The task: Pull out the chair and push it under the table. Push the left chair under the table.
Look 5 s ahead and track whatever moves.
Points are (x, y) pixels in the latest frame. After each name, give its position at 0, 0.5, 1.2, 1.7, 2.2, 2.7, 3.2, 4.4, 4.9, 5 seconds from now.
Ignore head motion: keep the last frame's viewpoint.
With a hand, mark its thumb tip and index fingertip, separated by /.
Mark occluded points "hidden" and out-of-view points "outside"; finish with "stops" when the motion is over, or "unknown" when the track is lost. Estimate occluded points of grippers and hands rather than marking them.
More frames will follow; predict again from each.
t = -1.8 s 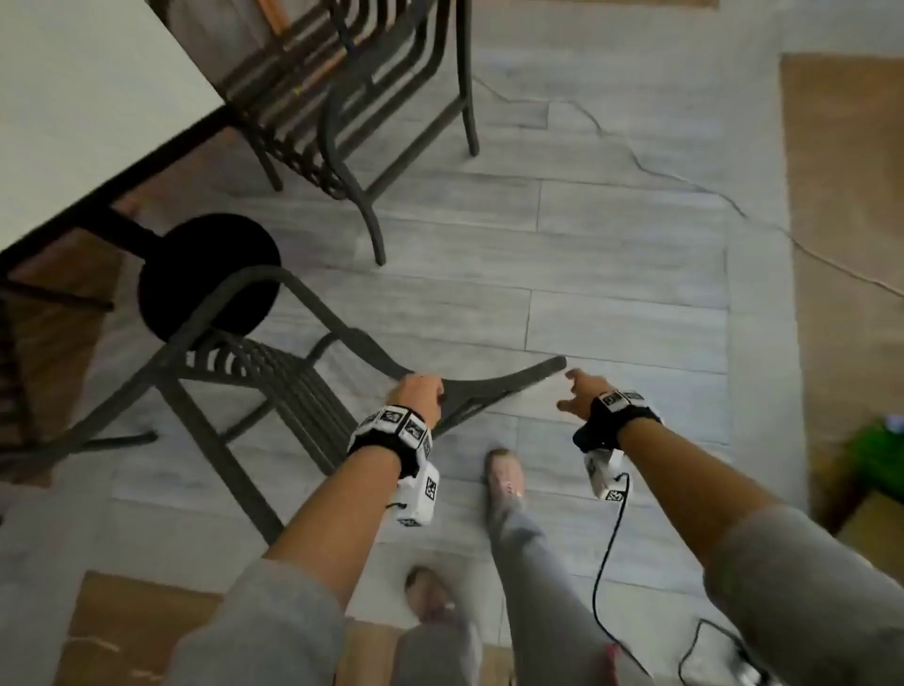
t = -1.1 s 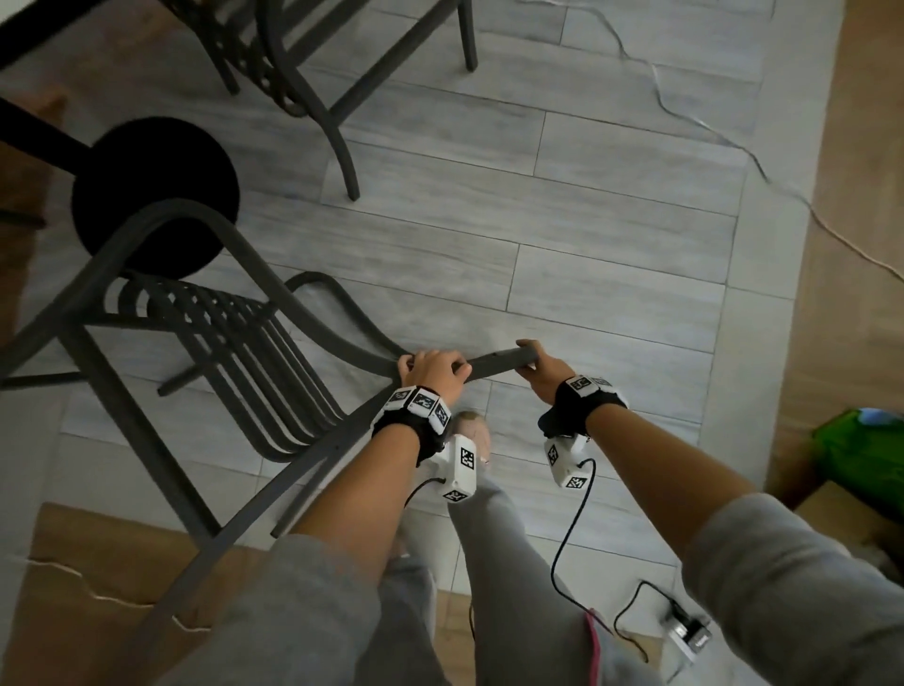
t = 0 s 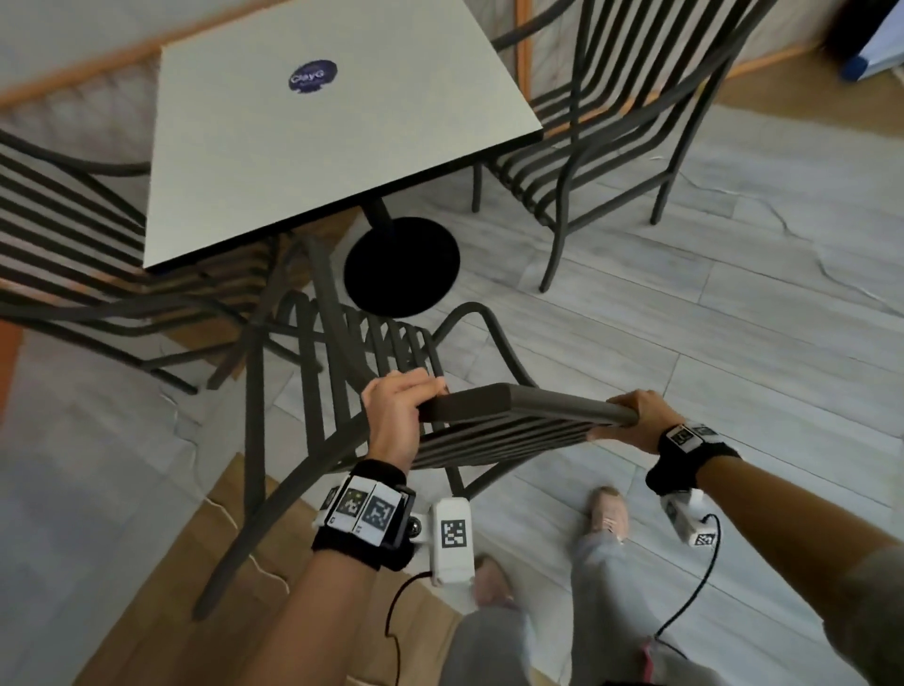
dark slatted metal armchair: (417, 396) (432, 373) (437, 388) (435, 400) (436, 395) (429, 402) (409, 351) (385, 318) (405, 307) (405, 307)
left hand: (443, 379)/(451, 408) (276, 389)/(284, 398) (248, 474)/(248, 478) (255, 531)/(252, 508) (379, 525)/(371, 519) (359, 533)/(358, 528) (333, 448)/(324, 450) (283, 386)/(285, 372) (46, 341)/(56, 344) outside/(14, 340)
right hand: (589, 438)/(602, 428) (548, 383)/(570, 356) (466, 452)/(473, 439) (471, 471)/(469, 457) (517, 463)/(520, 453) (502, 479)/(499, 458) (461, 391)/(470, 378) (386, 339)/(375, 309) (62, 303)/(52, 293) (14, 291)/(8, 284)

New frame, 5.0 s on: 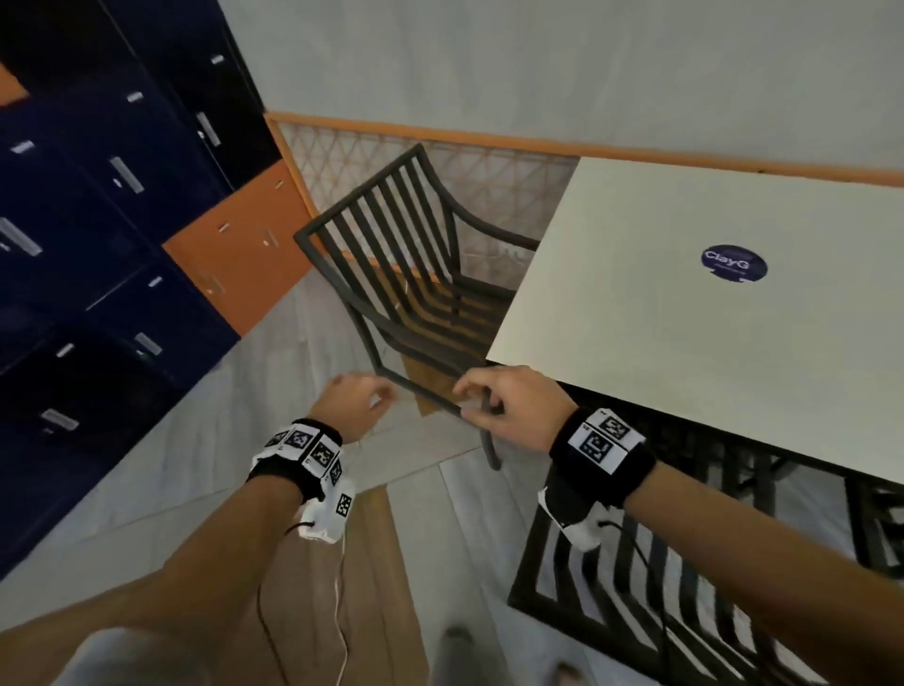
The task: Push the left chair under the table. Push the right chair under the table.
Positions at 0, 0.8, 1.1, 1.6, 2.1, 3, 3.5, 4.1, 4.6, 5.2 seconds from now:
left hand: (389, 399)/(395, 401) (401, 336)/(409, 331) (412, 337)/(421, 335) (436, 344)/(442, 342) (422, 360)/(432, 349) outside/(892, 537) outside outside outside outside
right hand: (463, 413)/(458, 397) (432, 354)/(435, 341) (451, 360)/(451, 343) (473, 364)/(472, 344) (457, 372)/(460, 349) outside outside outside outside outside

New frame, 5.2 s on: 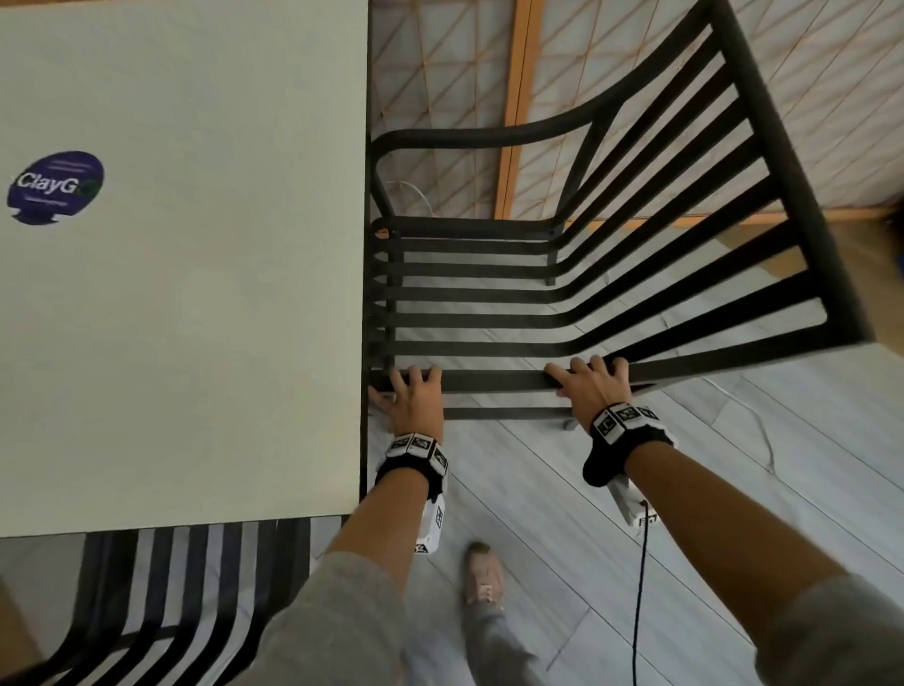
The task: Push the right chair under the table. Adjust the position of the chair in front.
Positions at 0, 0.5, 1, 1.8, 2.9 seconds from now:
dark slatted metal armchair: (169, 601) (169, 601) (169, 601) (172, 607) (177, 626)
left hand: (419, 403)/(433, 370) (423, 421)/(435, 383) outside outside outside
right hand: (561, 387)/(549, 365) (562, 398)/(553, 372) (495, 544)/(508, 491) outside outside

